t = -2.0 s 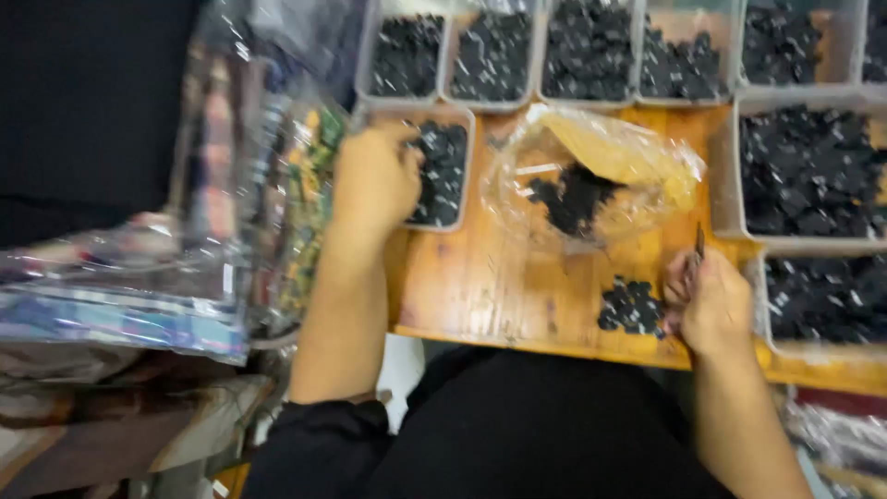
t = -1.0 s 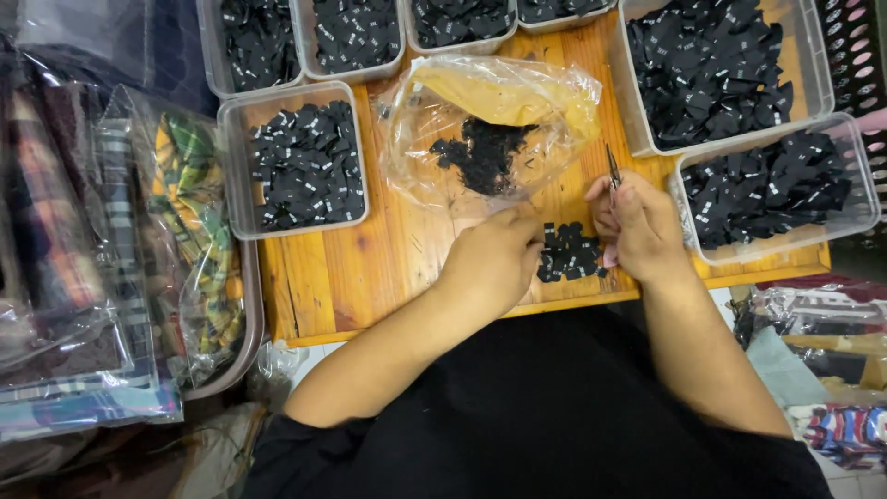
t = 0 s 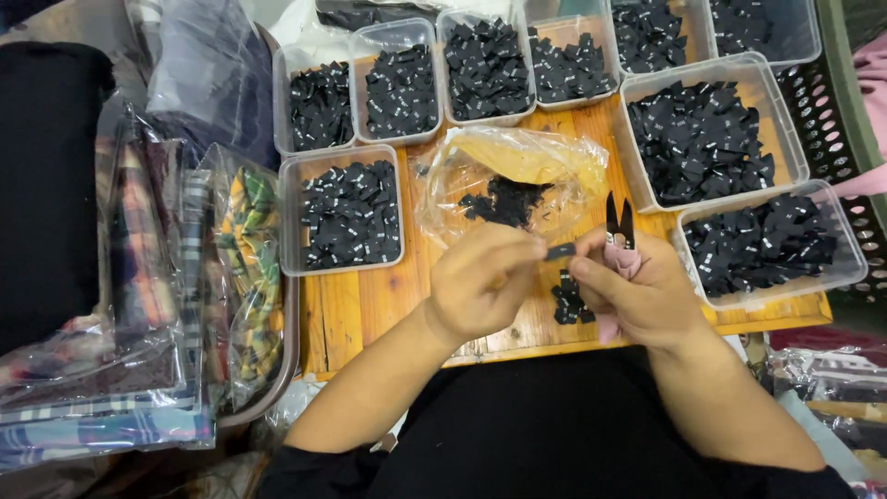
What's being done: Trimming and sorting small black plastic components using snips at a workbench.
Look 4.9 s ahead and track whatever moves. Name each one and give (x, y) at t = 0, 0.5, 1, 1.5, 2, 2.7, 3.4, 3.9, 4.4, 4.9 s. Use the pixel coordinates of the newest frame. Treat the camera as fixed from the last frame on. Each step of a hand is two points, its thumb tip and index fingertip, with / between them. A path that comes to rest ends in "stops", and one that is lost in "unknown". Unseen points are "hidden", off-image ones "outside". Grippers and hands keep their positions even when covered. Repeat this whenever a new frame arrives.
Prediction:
pink-handled thread snips: (621, 255) (629, 222) (631, 241) (615, 241) (586, 226) (565, 227) (533, 243) (528, 237) stops
small black tag: (560, 251) (538, 260) (541, 249) (544, 239) (531, 224) (514, 222) stops
left hand: (539, 255)/(550, 250) (491, 220)/(499, 217) (525, 290)/(542, 276) (540, 242)/(545, 229) (523, 228)/(527, 218) (508, 217)/(503, 191) (506, 216)/(497, 194) (506, 215)/(498, 195) (504, 214)/(495, 199) (504, 214)/(495, 201)
right hand: (575, 262)/(569, 261) (588, 215)/(585, 229) (591, 238)/(588, 241) (579, 242)/(570, 222) (550, 234)/(546, 224) (558, 223)/(537, 237) (542, 239)/(528, 259) (539, 233)/(529, 262) (534, 232)/(528, 266) (534, 233)/(530, 273)

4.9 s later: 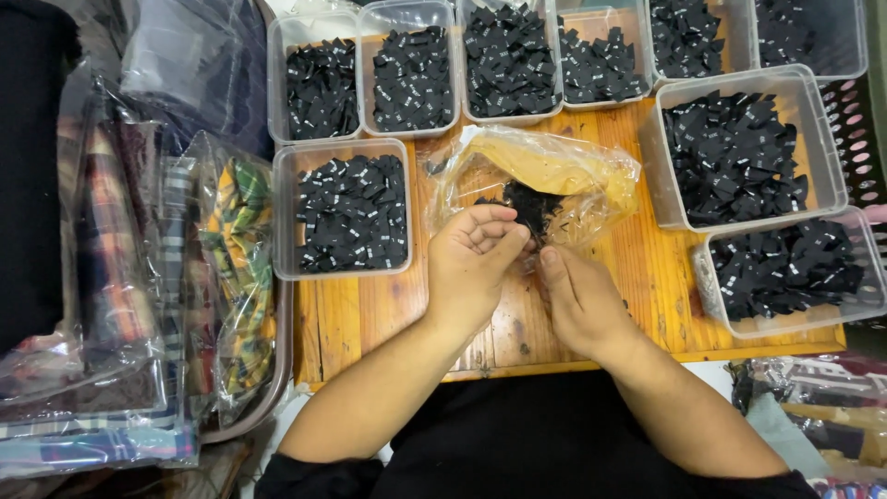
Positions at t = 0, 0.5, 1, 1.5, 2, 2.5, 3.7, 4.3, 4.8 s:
pink-handled thread snips: (541, 252) (538, 250) (604, 251) (598, 250) (605, 251) (604, 244) (551, 260) (546, 258) (541, 255)
small black tag: (531, 237) (528, 239) (536, 241) (545, 236) (543, 256) (543, 246) (531, 243) stops
left hand: (523, 229)/(513, 214) (520, 229)/(510, 213) (542, 251)/(538, 225) (539, 256)/(535, 223) (536, 263)/(529, 214) (542, 255)/(545, 228) (522, 237)/(527, 233) stops
right hand: (553, 249)/(543, 289) (547, 245)/(538, 288) (564, 240)/(554, 229) (561, 255)/(559, 241) (567, 259)/(559, 243) (560, 246)/(555, 238) (563, 261)/(539, 281) stops

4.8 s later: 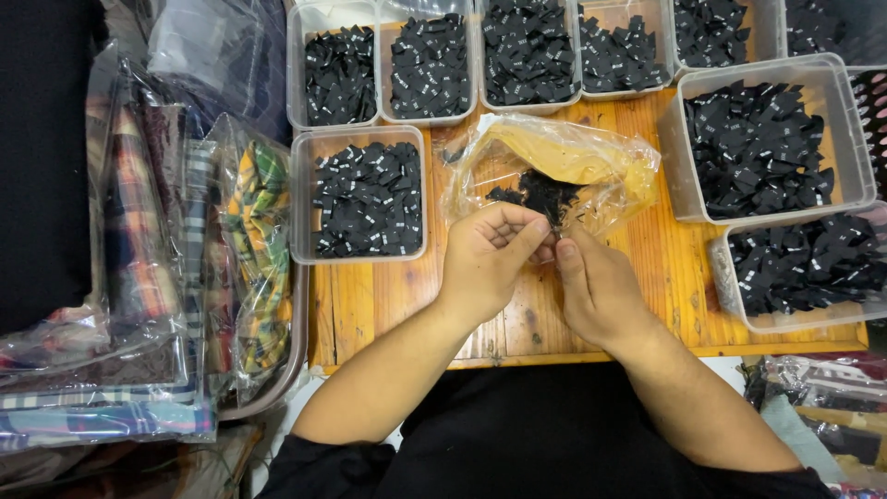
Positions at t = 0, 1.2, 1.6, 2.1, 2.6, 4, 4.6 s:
pink-handled thread snips: (560, 241) (630, 252) outside (740, 413) (747, 342) (629, 294) (599, 274)
small black tag: (552, 227) (547, 215) (539, 210) (542, 207) (489, 204) (356, 187) hidden
left hand: (543, 223)/(547, 222) (540, 219)/(546, 210) (526, 212)/(543, 203) (527, 209)/(542, 198) (479, 207)/(490, 191) (353, 188)/(345, 175) (384, 201)/(383, 191)
right hand: (570, 244)/(554, 262) (592, 252)/(604, 262) (732, 463)/outside unknown

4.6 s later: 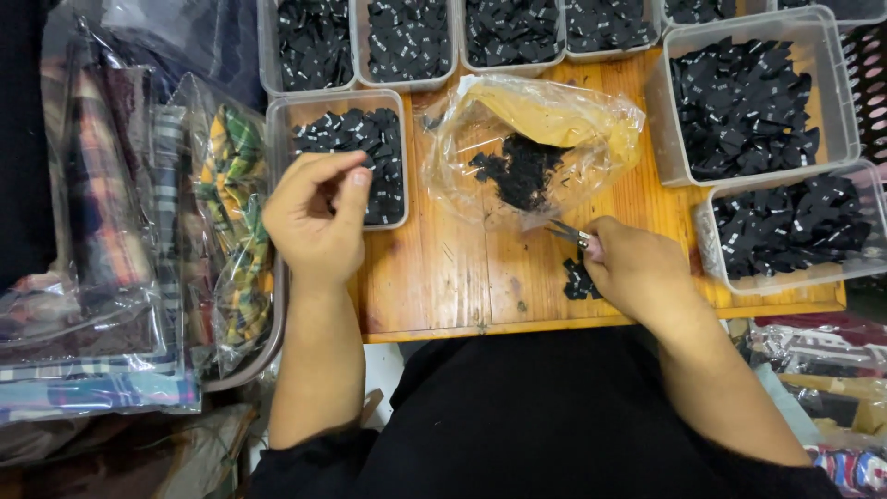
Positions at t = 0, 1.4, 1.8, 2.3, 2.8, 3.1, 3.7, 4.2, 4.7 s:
pink-handled thread snips: (588, 243) (602, 200) (599, 203) (603, 195) (596, 188) (600, 201) (607, 185) (599, 179) (571, 194)
small black tag: hidden (549, 184) (540, 184) (544, 179) (537, 177) (534, 177) (540, 181) (535, 175) (528, 173)
left hand: (362, 165)/(361, 154) (542, 182)/(555, 172) (548, 190)/(552, 172) (537, 183)/(536, 171) (536, 183)/(532, 154) (536, 185)/(527, 145) (534, 188)/(529, 139) (543, 182)/(545, 154) (520, 169)/(524, 162)
right hand: (589, 250)/(592, 239) (556, 191)/(557, 180) (555, 187)/(553, 175) (561, 191)/(558, 178) (560, 183)/(557, 167) (559, 186)/(556, 171) (561, 189)/(557, 169) (558, 176)/(554, 165) (587, 177)/(550, 196)

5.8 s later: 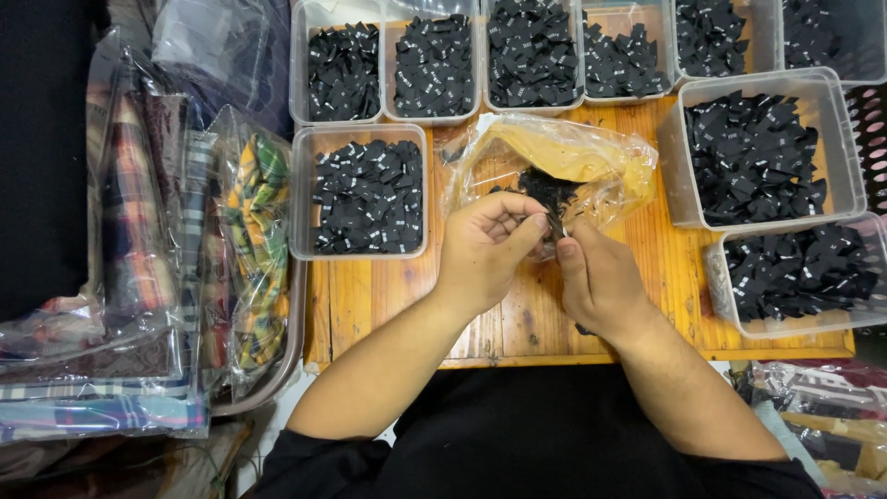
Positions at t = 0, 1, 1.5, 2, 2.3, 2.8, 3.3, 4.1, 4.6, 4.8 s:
pink-handled thread snips: (564, 238) (566, 240) (566, 238) (563, 239) (560, 237) (597, 233) (602, 235) (663, 238) (645, 243) (645, 243)
left hand: (542, 216)/(546, 210) (549, 221)/(549, 214) (550, 222)/(551, 215) (545, 220)/(546, 218) (540, 219)/(543, 216) (519, 197)/(550, 201) (523, 200)/(546, 195) (387, 199)/(387, 168) (568, 307)/(573, 301) (560, 308)/(584, 292)
right hand: (568, 239)/(554, 253) (569, 243)/(558, 256) (571, 240)/(556, 255) (569, 238)/(564, 267) (569, 231)/(562, 267) (601, 223)/(590, 268) (611, 226)/(593, 271) (637, 228)/(653, 263) (613, 249)/(625, 256) (612, 249)/(623, 255)

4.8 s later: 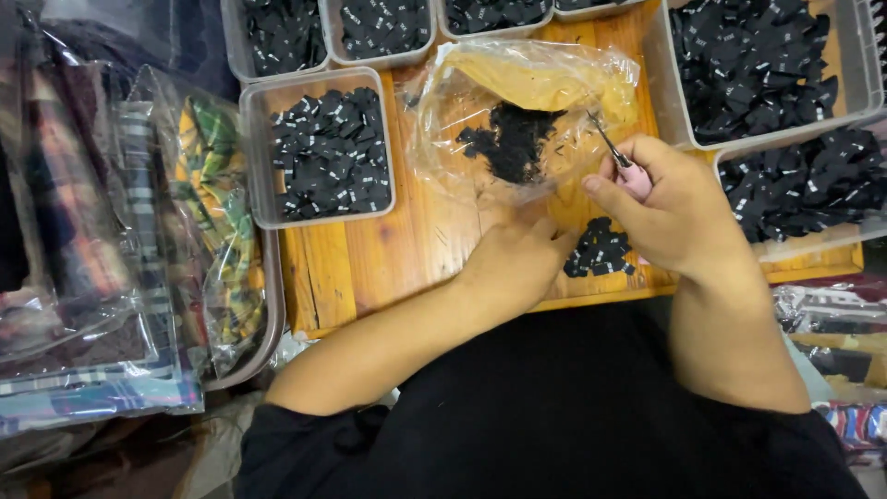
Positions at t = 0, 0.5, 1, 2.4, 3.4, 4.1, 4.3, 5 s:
pink-handled thread snips: (628, 172) (626, 174) (632, 170) (601, 155) (564, 177) (555, 179) stops
small black tag: hidden hidden (553, 184) (535, 157) (527, 154) (528, 162) stops
left hand: (546, 252)/(571, 233) (540, 248)/(549, 247) (537, 186)/(532, 206) (522, 168)/(527, 148) (520, 152)/(525, 146) (522, 156)/(526, 149) (523, 153)/(527, 149) (514, 154)/(519, 153)
right hand: (593, 182)/(606, 187) (587, 184)/(601, 190) (592, 177)/(607, 189) (553, 169)/(549, 154) (576, 170)/(548, 194) (560, 179)/(549, 201) (553, 174)/(546, 195) (556, 176)/(556, 198)

